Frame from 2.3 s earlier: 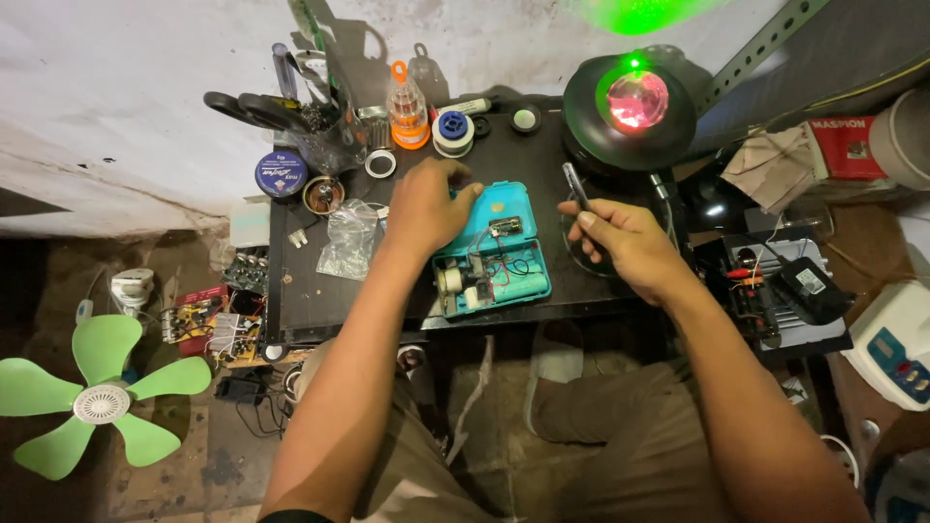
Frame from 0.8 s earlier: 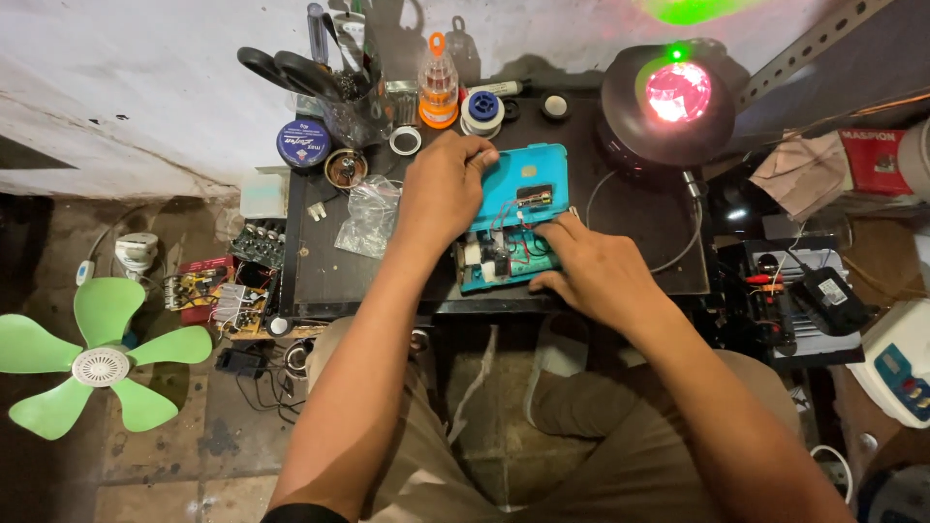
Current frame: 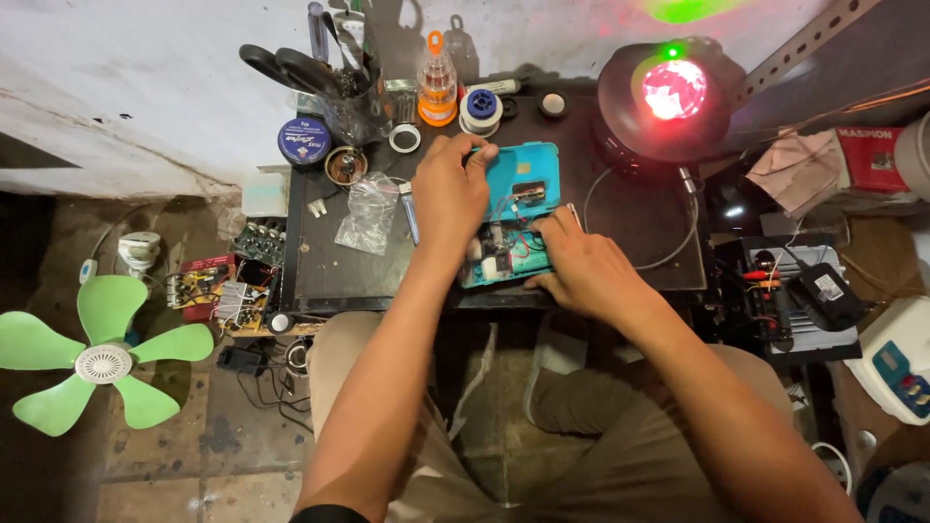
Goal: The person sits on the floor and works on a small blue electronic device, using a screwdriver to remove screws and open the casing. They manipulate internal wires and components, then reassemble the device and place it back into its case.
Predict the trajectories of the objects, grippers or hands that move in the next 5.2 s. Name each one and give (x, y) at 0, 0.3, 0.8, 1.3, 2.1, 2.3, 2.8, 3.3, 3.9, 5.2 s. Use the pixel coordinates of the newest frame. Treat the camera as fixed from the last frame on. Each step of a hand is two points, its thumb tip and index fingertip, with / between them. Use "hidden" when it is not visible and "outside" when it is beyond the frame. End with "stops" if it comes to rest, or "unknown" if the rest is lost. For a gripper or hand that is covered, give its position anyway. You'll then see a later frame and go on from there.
teal hinged plastic device case: (513, 215) (517, 210) (515, 208) (517, 211) (514, 210) (514, 209) (517, 206) (513, 207) (512, 190) (515, 185)
mint green battery pack with wires: (529, 256) (528, 253) (528, 251) (533, 247) (529, 246) (529, 246) (529, 244) (559, 238) (575, 236) (568, 231)
left hand: (490, 144)/(486, 151) (487, 137)/(482, 145) (481, 135)/(477, 141) (487, 138)/(484, 146) (485, 140)/(478, 146) (486, 140)/(478, 147) (490, 141)/(482, 145) (486, 144)/(479, 146) (473, 125)/(468, 131) (466, 126)/(470, 133)
right hand: (536, 287)/(538, 233) (536, 280)/(540, 233) (539, 276)/(540, 233) (526, 265)/(539, 232) (520, 267)/(539, 230) (520, 265)/(541, 229) (523, 262)/(540, 230) (540, 260)/(555, 242) (562, 254)/(561, 231) (559, 253)/(560, 221)

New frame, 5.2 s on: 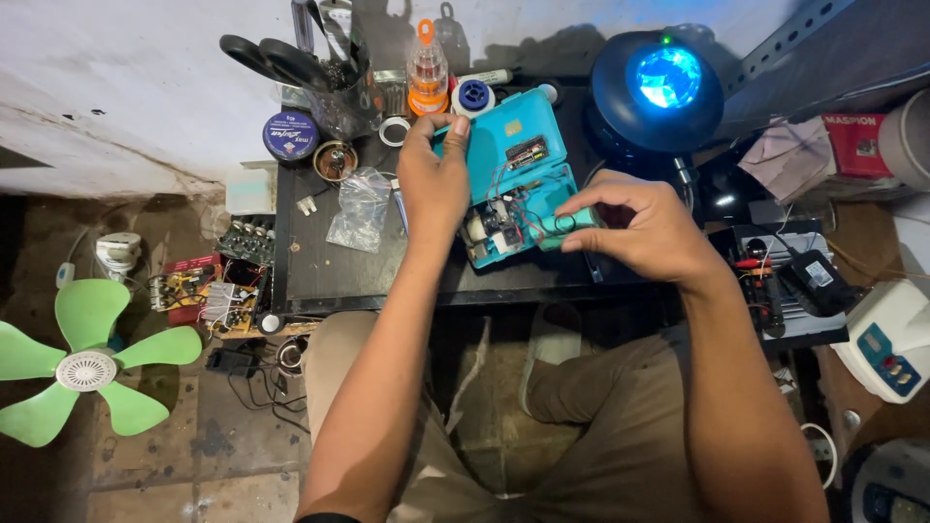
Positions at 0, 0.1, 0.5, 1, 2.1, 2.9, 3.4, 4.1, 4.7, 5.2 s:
teal hinged plastic device case: (511, 179) (512, 179) (511, 179) (511, 182) (514, 200) (512, 202) (512, 208) (519, 209) (510, 207) (517, 218)
mint green battery pack with wires: (568, 225) (571, 220) (584, 203) (586, 200) (555, 232) (552, 227) (542, 224) (545, 223) (547, 187) (481, 181)
left hand: (460, 118)/(464, 125) (461, 118)/(465, 126) (459, 118)/(463, 126) (458, 120)/(463, 131) (498, 143)/(489, 126) (520, 229)/(514, 222) (509, 203)/(510, 207) (527, 218)/(518, 212) (464, 189)/(450, 148) (433, 138)/(464, 154)
right hand: (559, 248)/(559, 215) (564, 238)/(566, 210) (577, 208)/(584, 185) (589, 182)/(590, 169) (562, 230)/(562, 208) (564, 206)/(562, 200) (554, 202)/(559, 199) (566, 226)/(577, 197) (543, 205)/(546, 172) (472, 175)/(452, 155)

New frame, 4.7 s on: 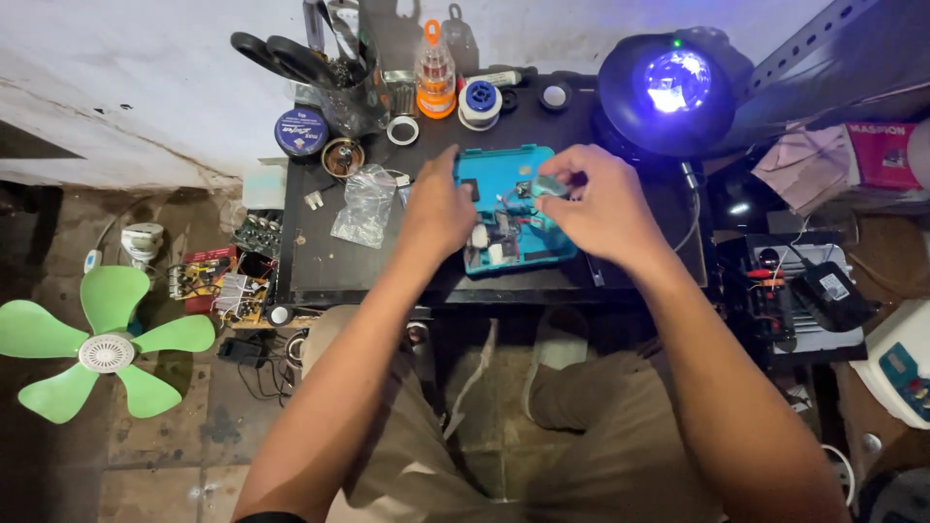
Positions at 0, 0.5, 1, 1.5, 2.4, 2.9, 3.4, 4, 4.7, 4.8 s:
teal hinged plastic device case: (511, 209) (519, 220) (521, 218) (519, 218) (514, 217) (516, 217) (522, 215) (524, 215) (527, 232) (535, 242)
mint green battery pack with wires: (549, 190) (484, 183) (495, 181) (504, 182) stops
slim metal cutter: (594, 269) (594, 269) (594, 269) hidden hidden hidden hidden (586, 222) (590, 238) (590, 240)
left hand: (466, 190)/(454, 150) (437, 138)/(469, 156) (469, 138)/(473, 149) (486, 158)/(476, 155) (481, 190)/(466, 167) (487, 185)/(469, 163) (484, 183)/(474, 160) (479, 182)/(476, 161) (492, 200)/(483, 174) (500, 206)/(494, 178)
right hand: (542, 207)/(546, 174) (472, 176)/(453, 155) (504, 169)/(499, 155) (532, 241)/(538, 229) (518, 237)/(522, 235) (522, 233)/(526, 232) (554, 214)/(551, 210) (587, 244)/(594, 226) (542, 202)/(545, 192) (524, 186)/(525, 177)

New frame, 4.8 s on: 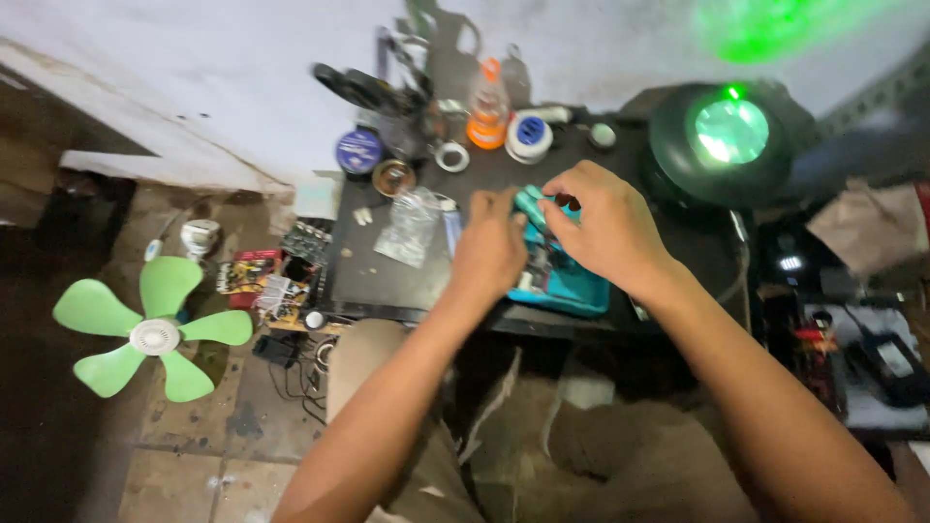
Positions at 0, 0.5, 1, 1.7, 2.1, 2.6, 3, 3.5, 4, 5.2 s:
teal hinged plastic device case: (557, 259) (538, 242) (544, 235) stops
small red and black screwdriver: hidden (332, 47) (354, 39) (577, 124) (551, 205) (602, 192) (602, 218) (597, 245) (600, 264) (582, 273)
left hand: (522, 220)/(517, 192) (519, 212)/(488, 197) (525, 206)/(492, 186) (502, 159)/(512, 118) (540, 169)/(565, 174) (556, 191)/(573, 174) (568, 218)/(588, 202) (572, 244)/(603, 181) (524, 288)/(528, 219) (544, 288)/(517, 201)
right hand: (548, 203)/(549, 194) (345, 36)/(335, 22) (360, 13)/(354, 16) (621, 142)/(615, 118) (558, 211)/(550, 200) (624, 210)/(622, 190) (612, 224)/(609, 207) (582, 256)/(573, 237) (595, 275)/(603, 261) (582, 275)/(580, 272)

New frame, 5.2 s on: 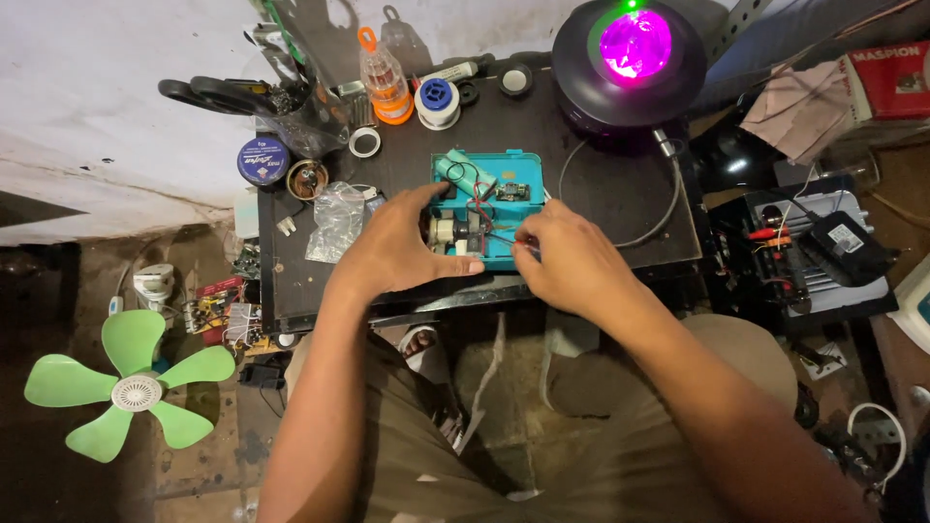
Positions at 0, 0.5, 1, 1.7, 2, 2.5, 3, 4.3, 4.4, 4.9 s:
small red and black screwdriver: (525, 247) (501, 235) (509, 228) (504, 238) (510, 253) (504, 250) (500, 243) (509, 243) (509, 245) (521, 244)
left hand: (481, 272)/(444, 186) (482, 274)/(445, 190) (478, 278)/(447, 189) (503, 277)/(455, 199) (492, 284)/(457, 200) (503, 274)/(458, 201) (504, 270)/(458, 201) stops
right hand: (524, 249)/(524, 246) (521, 243)/(528, 250) (519, 233)/(542, 253) (511, 248)/(521, 250) (504, 259)/(507, 257) (507, 255)/(502, 250) (504, 252)/(502, 244) (513, 249)/(509, 251) (513, 248)/(508, 247) (526, 244)/(521, 243)

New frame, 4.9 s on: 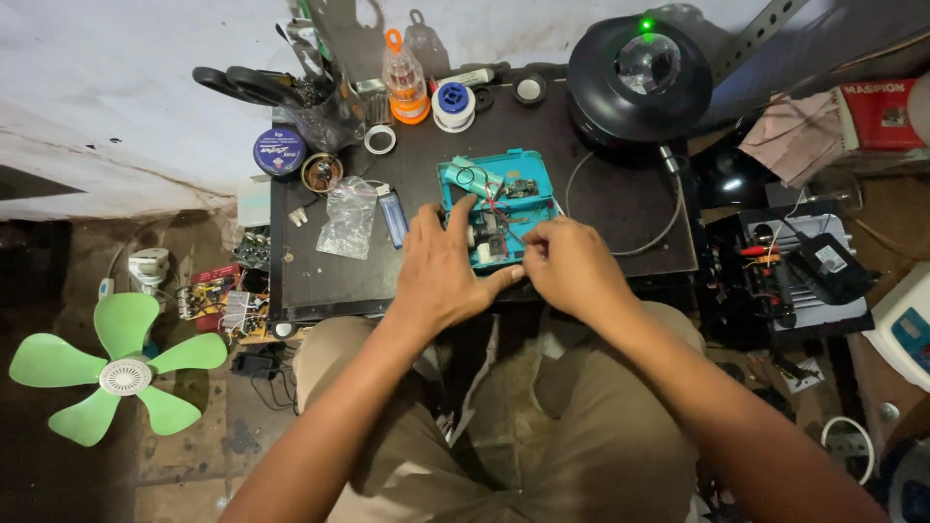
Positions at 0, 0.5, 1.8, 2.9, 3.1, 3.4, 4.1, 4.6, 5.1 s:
teal hinged plastic device case: (497, 208) (514, 215) (506, 212) (503, 209) (504, 215) (507, 217) (502, 219) (492, 215) (499, 185)
mint green battery pack with wires: (474, 179) (474, 179) (474, 179) (474, 179) (493, 179) (500, 177) (474, 180) (445, 178) (418, 273)
small red and black screwdriver: (529, 247) (545, 253) (525, 212) (521, 217) (541, 186) (558, 182) (557, 154) (548, 101) (625, 118)
left hand: (521, 272)/(471, 200) (504, 249)/(496, 212) (508, 268)/(457, 173) (502, 268)/(454, 174) (503, 274)/(455, 179) (509, 277)/(462, 176) (492, 240)/(446, 182) (496, 277)/(440, 170) (509, 246)/(449, 148)
right hand: (534, 247)/(528, 246) (544, 258)/(536, 254) (517, 230)/(525, 216) (511, 221)/(523, 220) (526, 189)/(533, 187) (527, 193)/(528, 184) (521, 155)/(520, 155) (506, 106)/(503, 104) (566, 120)/(561, 116)

